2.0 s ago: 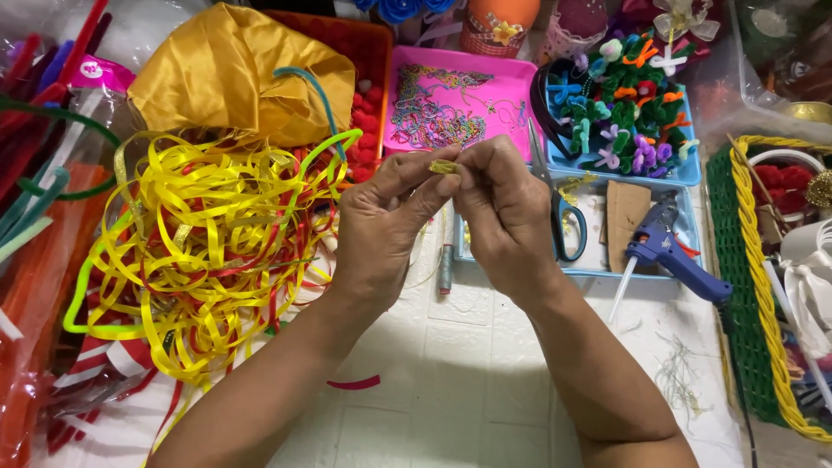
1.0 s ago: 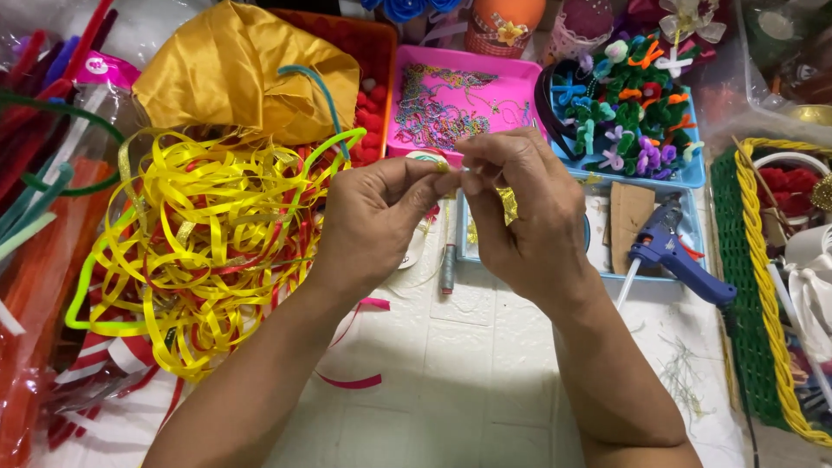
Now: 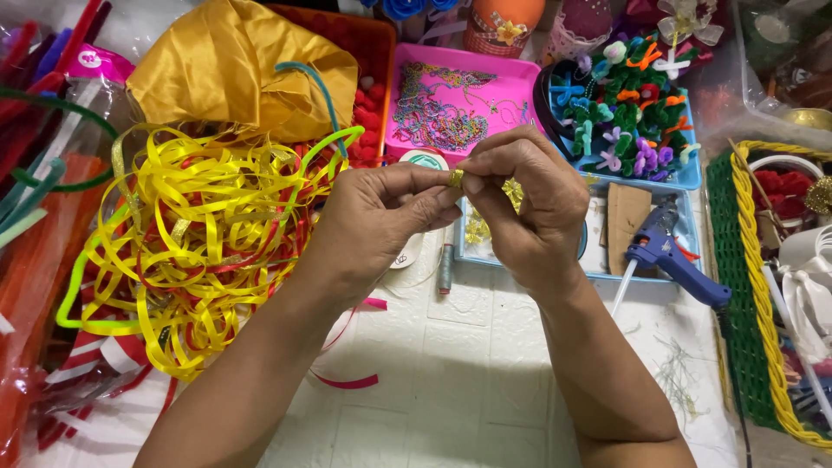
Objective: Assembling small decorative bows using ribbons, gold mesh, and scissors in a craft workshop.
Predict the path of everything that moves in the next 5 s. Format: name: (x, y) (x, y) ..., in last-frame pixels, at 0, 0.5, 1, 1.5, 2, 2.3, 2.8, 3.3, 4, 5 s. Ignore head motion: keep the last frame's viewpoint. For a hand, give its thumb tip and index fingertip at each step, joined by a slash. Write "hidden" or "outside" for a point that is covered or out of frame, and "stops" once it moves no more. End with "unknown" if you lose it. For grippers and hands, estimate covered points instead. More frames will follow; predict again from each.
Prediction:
small gold mesh ribbon bow: (456, 178) (456, 176) (452, 175) (458, 193) (451, 194) (446, 197) (451, 191) (447, 192) hidden (439, 192)
scissors with blue and black handles: (582, 238) (582, 238) (582, 238) (582, 238) (582, 238) (582, 238) (582, 238) (582, 238) (582, 238) (545, 195)
left hand: (458, 199)/(467, 181) (458, 192)/(470, 185) (453, 187)/(458, 182) (452, 201)/(477, 191) (457, 207)/(469, 189) (451, 209)/(458, 201) (442, 206)/(448, 206) (443, 200)/(450, 194) (435, 211)/(430, 222) (432, 205)/(439, 207)
right hand: (468, 171)/(467, 171) (475, 172)/(473, 178) (470, 174)/(470, 177) (469, 170)/(478, 185) (460, 177)/(465, 186) (451, 185)/(464, 198) (481, 173)/(459, 173) (467, 185)/(462, 191) (464, 206)/(447, 206) (553, 239)/(565, 226)

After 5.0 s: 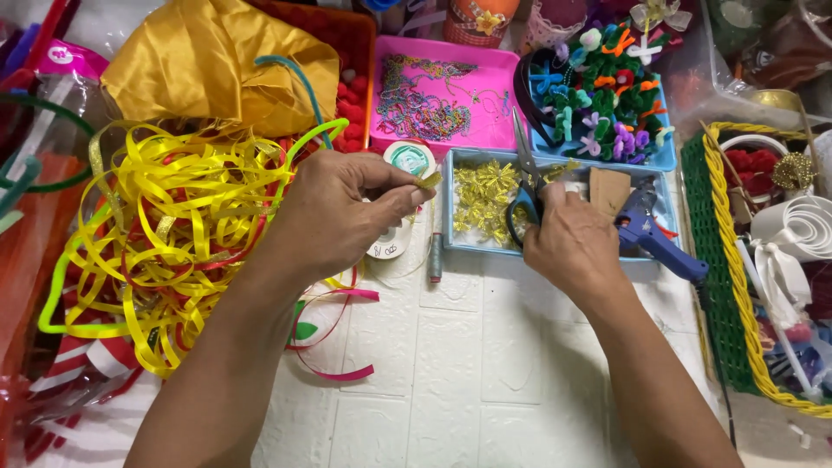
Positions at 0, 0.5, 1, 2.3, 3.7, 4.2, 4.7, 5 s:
small gold mesh ribbon bow: (429, 181) (428, 174) (424, 179) (418, 272) (417, 264) (416, 261) (417, 251) (414, 221)
scissors with blue and black handles: (530, 182) (538, 184) (561, 153) (509, 287) (507, 283) (506, 282) (506, 279) (534, 226)
left hand: (422, 193)/(429, 196) (420, 189)/(428, 188) (418, 192)/(425, 196) (393, 275)/(405, 285) (400, 269)/(401, 287) (389, 260)/(406, 276) (388, 253)/(409, 262) (395, 229)/(414, 235)
right hand: (540, 225)/(551, 212) (555, 218)/(557, 185) (589, 205)/(588, 160) (539, 335)/(532, 315) (533, 324)/(531, 312) (530, 320)/(529, 311) (527, 317)/(527, 310) (546, 263)/(557, 271)

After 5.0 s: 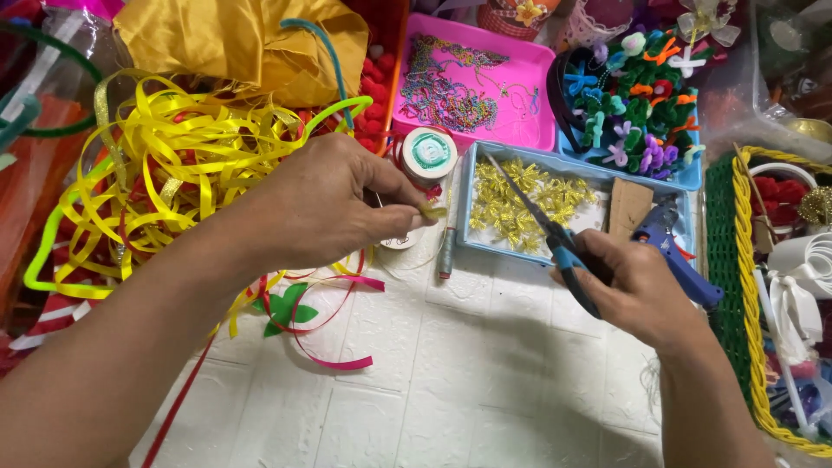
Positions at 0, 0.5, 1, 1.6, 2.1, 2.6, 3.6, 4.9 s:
small gold mesh ribbon bow: (433, 212) (443, 183) (477, 203) (470, 198) (496, 160) (478, 161) (431, 121) (451, 165)
scissors with blue and black handles: (551, 231) (556, 211) (546, 207) (599, 240) stops
left hand: (413, 219)/(431, 227) (441, 198)/(449, 188) (459, 212)/(472, 213) (463, 210)/(463, 218) (507, 202)/(514, 152) (493, 186)/(494, 139) (445, 135)/(448, 112) (461, 177)/(469, 177)
right hand: (559, 270)/(568, 280) (562, 242)/(591, 255) (548, 218)/(538, 181) (478, 195)/(472, 195) (536, 151)/(534, 162) (508, 158)/(503, 166) (473, 162)/(457, 145) (479, 168)/(461, 156)

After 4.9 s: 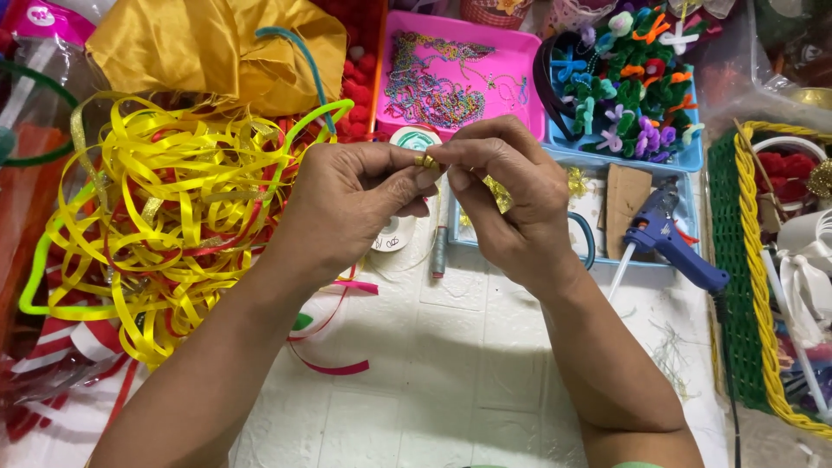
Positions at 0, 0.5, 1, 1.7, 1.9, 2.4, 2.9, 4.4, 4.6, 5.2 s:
small gold mesh ribbon bow: (426, 161) (432, 165) (435, 170) (440, 166) (443, 170) (440, 174) (437, 171) hidden hidden (428, 158)
left hand: (438, 173)/(448, 171) (439, 180)/(449, 173) (440, 182)/(450, 178) (441, 181)/(446, 180) (443, 185)/(451, 179) (444, 187)/(453, 184) (441, 180)/(447, 188) (441, 208)/(448, 204) (439, 209)/(450, 204) (430, 177)/(440, 173)
right hand: (455, 162)/(435, 151) (459, 159)/(452, 160) (457, 165)/(448, 154) (459, 169)/(457, 168) (460, 163)/(460, 170) (459, 164)/(452, 166) (453, 167)/(451, 172) (443, 184)/(452, 195) (441, 188)/(453, 196) (453, 163)/(439, 150)

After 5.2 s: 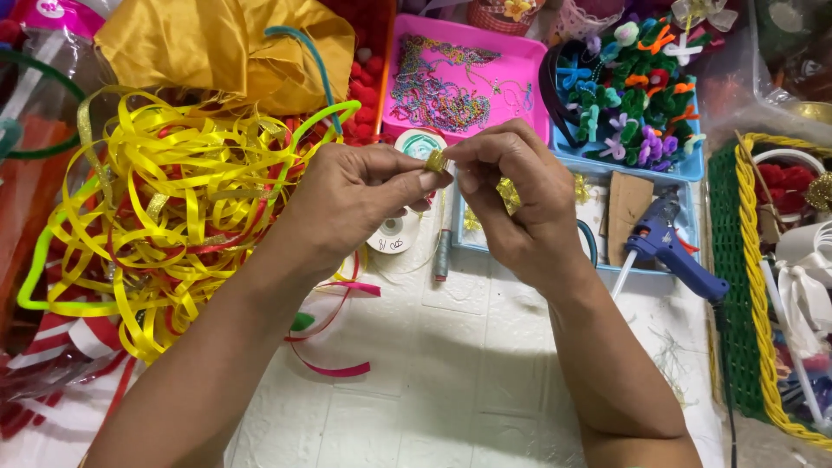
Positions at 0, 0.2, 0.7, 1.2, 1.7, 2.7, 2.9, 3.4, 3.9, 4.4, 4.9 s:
small gold mesh ribbon bow: (437, 162) (440, 163) (435, 183) (430, 204) (437, 200) (451, 193) (448, 197) (446, 191) (444, 184) (443, 178) (441, 176)
left hand: (438, 181)/(447, 178) (440, 178)/(448, 177) (438, 208)/(447, 228) (447, 212)/(452, 218) (452, 215)/(456, 229) (447, 200)/(456, 202) (452, 207)/(456, 215) (451, 215)/(450, 226) (449, 209)/(452, 219) (435, 190)/(441, 188) (437, 188)/(441, 188)
right hand: (462, 168)/(450, 154) (471, 164)/(462, 140) (449, 194)/(453, 200) (455, 190)/(461, 204) (464, 195)/(465, 210) (462, 192)/(444, 177) (467, 194)/(457, 195) (468, 196)/(458, 205) (465, 195)/(454, 208) (467, 175)/(463, 179) (459, 177)/(462, 180)

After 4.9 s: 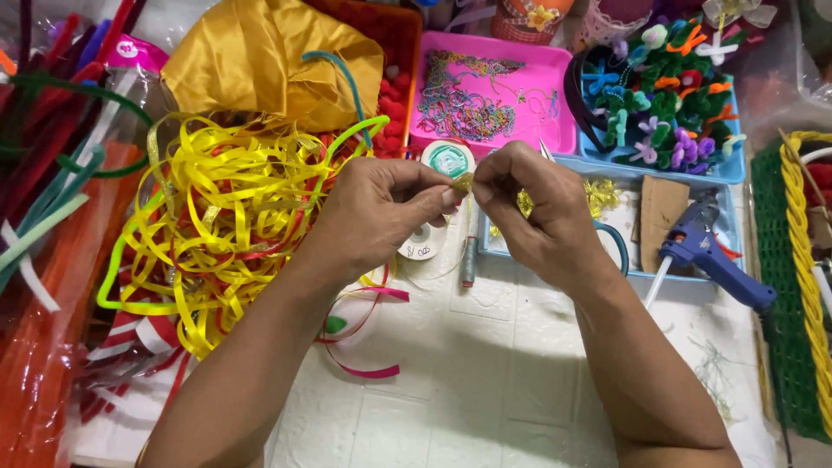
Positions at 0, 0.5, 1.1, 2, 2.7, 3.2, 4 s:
small gold mesh ribbon bow: (463, 183) (458, 170) (462, 181) (466, 207) (446, 185) (431, 170) (447, 221)
slim grey thread spool: (469, 261) (469, 261) (469, 261) (469, 261) (469, 261) (467, 253) (491, 218)
left hand: (459, 195)/(463, 195) (449, 184)/(458, 175) (452, 197)/(462, 189) (467, 202)/(479, 208) (468, 206)/(476, 209) (425, 187)/(430, 179) (437, 234)/(448, 236)
right hand: (480, 184)/(483, 187) (485, 183)/(477, 183) (463, 177)/(464, 174) (480, 179)/(472, 190) (465, 187)/(479, 194) (466, 263)/(488, 254) (505, 241)/(505, 216)

